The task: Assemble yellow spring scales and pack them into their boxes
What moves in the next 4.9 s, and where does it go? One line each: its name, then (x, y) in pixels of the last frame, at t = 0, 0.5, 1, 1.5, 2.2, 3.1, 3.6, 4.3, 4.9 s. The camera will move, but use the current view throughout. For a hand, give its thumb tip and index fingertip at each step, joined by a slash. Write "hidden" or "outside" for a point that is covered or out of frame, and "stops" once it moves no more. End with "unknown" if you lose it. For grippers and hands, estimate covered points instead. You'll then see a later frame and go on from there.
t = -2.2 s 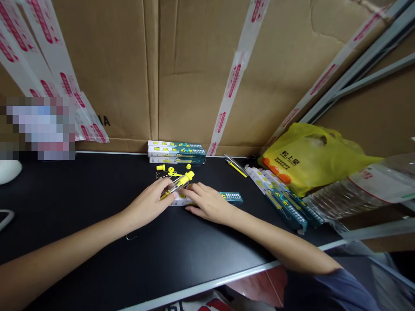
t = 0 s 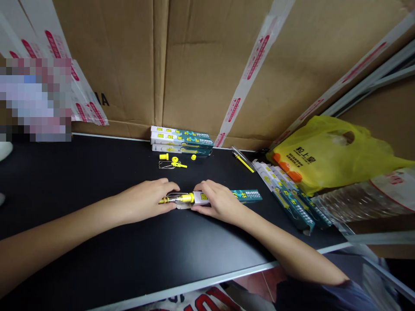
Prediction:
assembled yellow spring scale: (178, 199) (182, 201) (181, 210) (185, 187) (186, 194) (190, 202) (188, 202) hidden hidden
white and teal scale box: (227, 197) (226, 198) (222, 204) (234, 191) (229, 200) (228, 205) (227, 205) (230, 201) (227, 205)
left hand: (175, 204)/(179, 196) (180, 209)/(176, 202) (188, 212)/(183, 201) (180, 184)/(176, 184) (188, 198)/(184, 197) (190, 203)/(184, 210) (187, 202)/(182, 211) (187, 193)/(184, 196) (189, 199)/(188, 204)
right hand: (192, 208)/(195, 195) (190, 211)/(194, 197) (186, 220)/(187, 203) (200, 197)/(196, 183) (193, 208)/(191, 192) (190, 214)/(190, 196) (188, 213)/(193, 200) (193, 205)/(195, 191) (189, 211)/(190, 197)

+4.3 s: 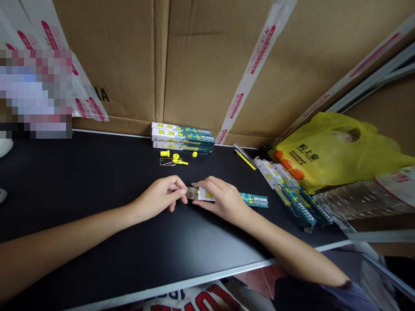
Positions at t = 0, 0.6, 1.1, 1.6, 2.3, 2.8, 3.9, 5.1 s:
white and teal scale box: (232, 198) (229, 202) (225, 199) (225, 200) (228, 199) (226, 202) (226, 201) (225, 205)
left hand: (188, 190)/(185, 193) (191, 196)/(189, 201) (188, 196)/(185, 198) (185, 201)/(186, 204) (186, 192)/(184, 191) (186, 193)/(185, 196) (188, 197)/(180, 191) (186, 197)/(186, 195)
right hand: (195, 202)/(196, 188) (191, 208)/(191, 194) (188, 214)/(190, 193) (196, 208)/(195, 196) (199, 198)/(195, 182) (198, 203)/(188, 187) (197, 205)/(198, 193) (193, 211)/(195, 198)

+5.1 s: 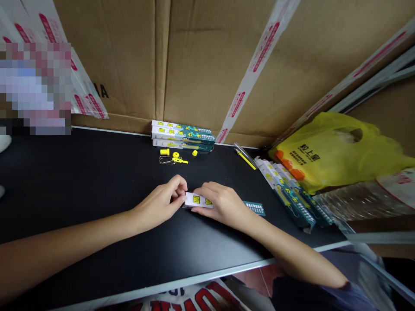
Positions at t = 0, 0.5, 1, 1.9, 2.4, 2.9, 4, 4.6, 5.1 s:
white and teal scale box: (224, 205) (221, 202) (196, 174) (195, 174) (199, 163) (187, 129) (185, 122) stops
yellow rod with metal spring: (246, 159) (246, 159) (246, 159) (246, 159) (246, 159) hidden (241, 154) (241, 154) (231, 163)
left hand: (185, 196)/(185, 194) (185, 200)/(192, 187) (172, 173)/(172, 152) (174, 174)/(168, 142) (171, 166)/(167, 155) (158, 131)/(153, 118) (191, 209)/(199, 210) (191, 207)/(196, 210) (190, 207)/(195, 211)
right hand: (193, 210)/(194, 197) (200, 212)/(198, 187) (213, 192)/(215, 186) (227, 166)/(214, 179) (238, 153)/(233, 159) (221, 129)/(227, 136) (239, 155)/(240, 152) (239, 156)/(245, 156) (236, 156)/(240, 154)

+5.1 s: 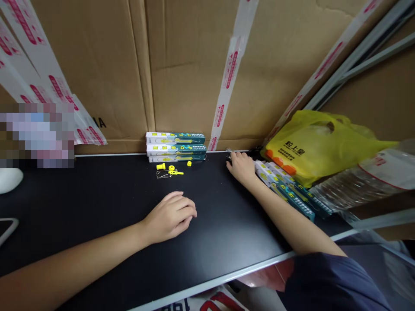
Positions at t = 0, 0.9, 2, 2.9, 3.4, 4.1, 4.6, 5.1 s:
yellow rod with metal spring: (224, 169) (196, 202) (191, 195) (184, 187) (184, 190) (187, 200) (187, 199) (184, 197)
yellow ring cap: (172, 168) (172, 168) (172, 168) (172, 168) (172, 168) (172, 168) (175, 168) (194, 186)
left hand: (189, 216)/(194, 219) (182, 202)/(188, 203) (179, 194)/(186, 193) (179, 186)/(178, 182) (181, 190)/(179, 191) (188, 201)/(192, 198) (188, 201)/(192, 199) (186, 198)/(189, 196)
right hand: (229, 161)/(232, 158) (191, 207)/(195, 201) (195, 200)/(198, 198) (192, 196)/(194, 199) (196, 187)/(195, 186) (184, 167)/(179, 165) (179, 171)/(174, 168) (196, 184)/(199, 183)

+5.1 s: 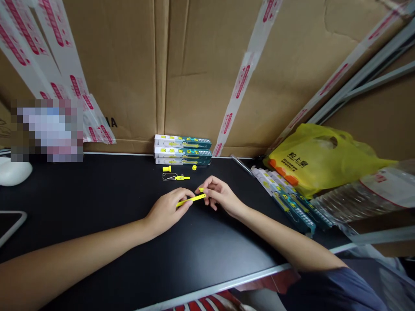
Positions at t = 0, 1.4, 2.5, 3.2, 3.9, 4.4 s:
yellow rod with metal spring: (191, 200) (192, 204) (193, 200) (190, 210) (192, 216) (187, 205)
yellow ring cap: (202, 190) (198, 203) (181, 205) hidden hidden hidden
small metal hook: (168, 179) (168, 179) (168, 179) (168, 179) (165, 179) (190, 188)
left hand: (192, 201)/(195, 199) (193, 206)/(193, 201) (191, 201)/(195, 202) (194, 211)/(194, 213) (195, 217)/(196, 220) (193, 210)/(195, 207)
right hand: (202, 188)/(205, 187) (197, 211)/(197, 202) (205, 197)/(203, 196) (199, 189)/(197, 186) (173, 178)/(171, 177) (192, 195)/(194, 195)

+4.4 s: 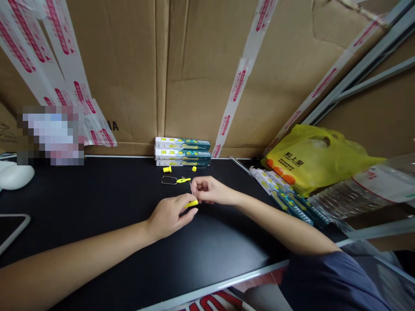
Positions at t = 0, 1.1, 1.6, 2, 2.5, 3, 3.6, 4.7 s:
yellow rod with metal spring: (188, 205) (188, 215) (190, 221) (190, 204) (194, 211) (193, 214) stops
small metal hook: (191, 188) (201, 211) (198, 211) (196, 210) (199, 212) hidden hidden (198, 216)
left hand: (195, 210)/(196, 207) (191, 215)/(194, 214) (195, 218)/(190, 221) (194, 203)/(193, 208) (194, 214)/(194, 221) (194, 215)/(191, 226) stops
right hand: (193, 195)/(195, 195) (199, 213)/(203, 216) (200, 215)/(204, 220) (202, 211)/(198, 215) (200, 213)/(200, 216) (199, 217)/(205, 221) (199, 218)/(207, 225) (199, 218)/(202, 222)

